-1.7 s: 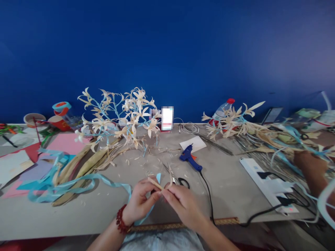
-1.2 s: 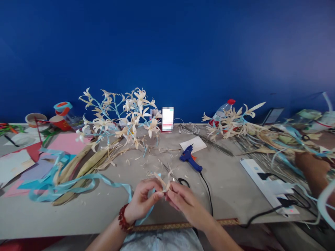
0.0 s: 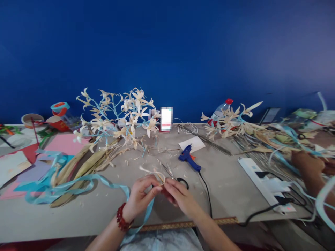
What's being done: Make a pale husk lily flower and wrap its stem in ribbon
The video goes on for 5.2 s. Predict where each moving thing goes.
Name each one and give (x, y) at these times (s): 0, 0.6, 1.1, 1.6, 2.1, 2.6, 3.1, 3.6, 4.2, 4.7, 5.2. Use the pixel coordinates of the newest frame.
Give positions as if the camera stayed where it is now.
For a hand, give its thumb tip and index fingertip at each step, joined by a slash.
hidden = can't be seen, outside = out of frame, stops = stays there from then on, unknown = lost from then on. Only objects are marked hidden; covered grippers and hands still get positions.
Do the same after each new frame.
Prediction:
thin wooden stick: (165, 185) (177, 190) (163, 187) (162, 193) (165, 190) (165, 193) (168, 189) (168, 192) (168, 192) (169, 189) (178, 200)
long pale husk strip: (157, 174) (154, 165) (161, 172) (159, 187) (162, 191) (161, 192) (167, 174) (164, 193) (168, 175) (170, 172) (165, 190)
left hand: (160, 188)/(160, 193) (151, 187)/(156, 188) (159, 188)/(160, 192) (159, 193)/(160, 199) (159, 193)/(159, 199) (160, 195)/(160, 199) (161, 196)/(164, 189) (161, 194)/(162, 195) (165, 191)/(165, 193) (164, 193)/(164, 189) (160, 188)/(159, 191)
right hand: (165, 182)/(166, 193) (170, 185)/(171, 193) (160, 187)/(164, 197) (160, 189)/(167, 206) (165, 189)/(168, 206) (165, 189)/(170, 206) (167, 188)/(172, 204) (168, 190)/(174, 207) (167, 187)/(173, 204) (169, 186)/(175, 203) (173, 186)/(180, 203)

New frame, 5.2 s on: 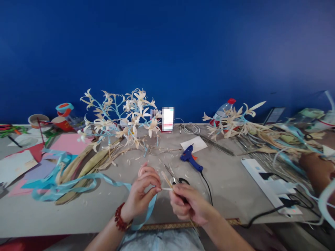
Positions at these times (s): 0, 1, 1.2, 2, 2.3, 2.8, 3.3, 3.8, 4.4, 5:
thin wooden stick: (179, 199) (169, 190) (174, 184) (168, 186) (166, 188) (166, 195) (170, 195) (172, 193) (196, 175) (191, 177)
long pale husk strip: (166, 189) (176, 169) (170, 183) (169, 167) (170, 167) (165, 184) (166, 175) (165, 192) (162, 167) (141, 167)
left hand: (161, 187)/(160, 191) (165, 187)/(164, 189) (162, 186)/(163, 188) (161, 185)/(162, 185) (161, 185)/(163, 186) (162, 191)/(164, 195) (163, 199)/(165, 191) (157, 189)/(160, 192) (148, 181)/(148, 183) (141, 179)/(141, 179)
right hand: (174, 185)/(182, 202) (168, 186)/(169, 200) (171, 182)/(173, 198) (167, 186)/(169, 198) (163, 187)/(166, 198) (166, 191)/(172, 207) (170, 191)/(176, 208) (173, 190)/(180, 208) (194, 174)/(189, 175) (178, 191)/(181, 189)

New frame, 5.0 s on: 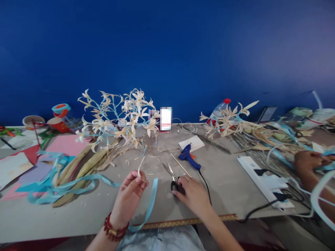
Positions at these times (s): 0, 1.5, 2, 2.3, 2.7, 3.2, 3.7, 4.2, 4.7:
black-handled scissors: (174, 179) (168, 186) (169, 186) (170, 186) (178, 182) (182, 175) (182, 173) (169, 186) (168, 187)
long pale husk strip: (140, 167) (156, 163) (156, 162) (157, 163) (157, 163) (162, 176) (165, 175) (166, 161) (166, 160)
left hand: (141, 178)/(140, 178) (157, 166)/(157, 169) (159, 167)/(158, 169) (159, 168)/(158, 170) (160, 169)/(159, 172) (158, 175)/(156, 168) (164, 179)/(165, 181) (163, 175)/(161, 178) (163, 175)/(162, 178)
right hand: (176, 189)/(179, 187) (166, 198)/(168, 196) (165, 197)/(170, 197) (166, 197)/(173, 197) (168, 191)/(173, 188) (168, 181)/(172, 176) (172, 182)/(174, 177) (167, 199)/(168, 196) (165, 199)/(169, 196)

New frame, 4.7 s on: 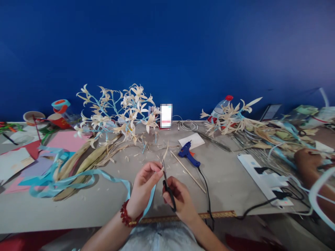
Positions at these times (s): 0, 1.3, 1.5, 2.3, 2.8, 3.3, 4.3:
black-handled scissors: (166, 183) (170, 186) (180, 180) (192, 177) (169, 188) stops
long pale husk strip: (165, 156) (169, 167) (169, 165) (166, 173) (159, 165) (161, 162) (161, 161)
left hand: (162, 172)/(160, 174) (163, 175)/(159, 175) (163, 175)/(161, 176) (165, 179)/(168, 180) (160, 175)/(161, 179) stops
right hand: (163, 194)/(167, 191) (168, 198)/(176, 197) (172, 189)/(178, 187) (172, 181)/(178, 175) (168, 202)/(173, 200) (169, 202)/(172, 200) (168, 200)/(174, 203)

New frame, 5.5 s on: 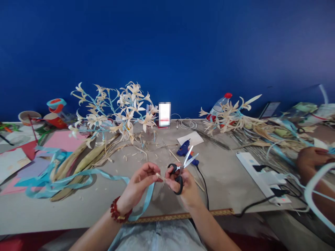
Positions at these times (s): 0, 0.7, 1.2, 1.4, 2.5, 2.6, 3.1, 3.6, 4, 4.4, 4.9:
black-handled scissors: (181, 171) (183, 171) (167, 187) (166, 186) (167, 188) (168, 188) (174, 181) (174, 180) (178, 170) (173, 172) (164, 185)
small pale husk petal: (160, 177) (157, 173) (155, 169) (154, 169) (154, 169) (154, 169) (154, 170) (154, 172) (158, 178) (161, 184) (155, 172)
left hand: (159, 175)/(160, 171) (160, 174)/(160, 176) (158, 171)/(156, 172) (157, 171)/(156, 173) (157, 172)/(155, 174) (157, 172)/(156, 174) (155, 171)/(156, 173) (153, 172)/(154, 174) (158, 179)/(158, 180) (159, 184)/(161, 189) (157, 175)/(155, 177)
right hand: (165, 179)/(170, 172) (167, 179)/(172, 171) (168, 203)/(168, 196) (168, 203)/(168, 197) (163, 203)/(174, 198) (163, 201)/(175, 196) (176, 187)/(180, 180) (172, 186)/(179, 186) (164, 180)/(169, 173) (162, 183)/(168, 174) (160, 200)/(167, 194)

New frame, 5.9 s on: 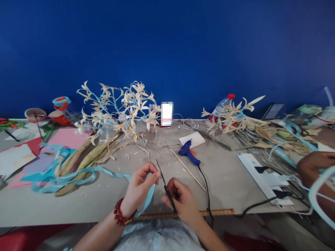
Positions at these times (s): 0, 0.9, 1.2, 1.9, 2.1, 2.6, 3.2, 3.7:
black-handled scissors: (165, 185) (171, 180) (174, 178) (167, 186) (167, 185) (167, 185) (175, 180) (173, 175)
small pale husk petal: (158, 172) (158, 169) (157, 167) (158, 165) (157, 165) (157, 165) (156, 164) (155, 163)
left hand: (159, 172)/(157, 177) (159, 170)/(157, 175) (157, 168)/(155, 173) (158, 166)/(158, 171) (157, 166)/(157, 171) (158, 166)/(158, 171) (157, 166)/(157, 170) (155, 164)/(154, 168)
right hand: (161, 197)/(170, 195) (166, 186)/(174, 188) (175, 184)/(181, 184) (164, 201)/(171, 194) (164, 199)/(170, 193) (164, 197)/(170, 193) (171, 186)/(179, 186) (179, 183)/(180, 174)

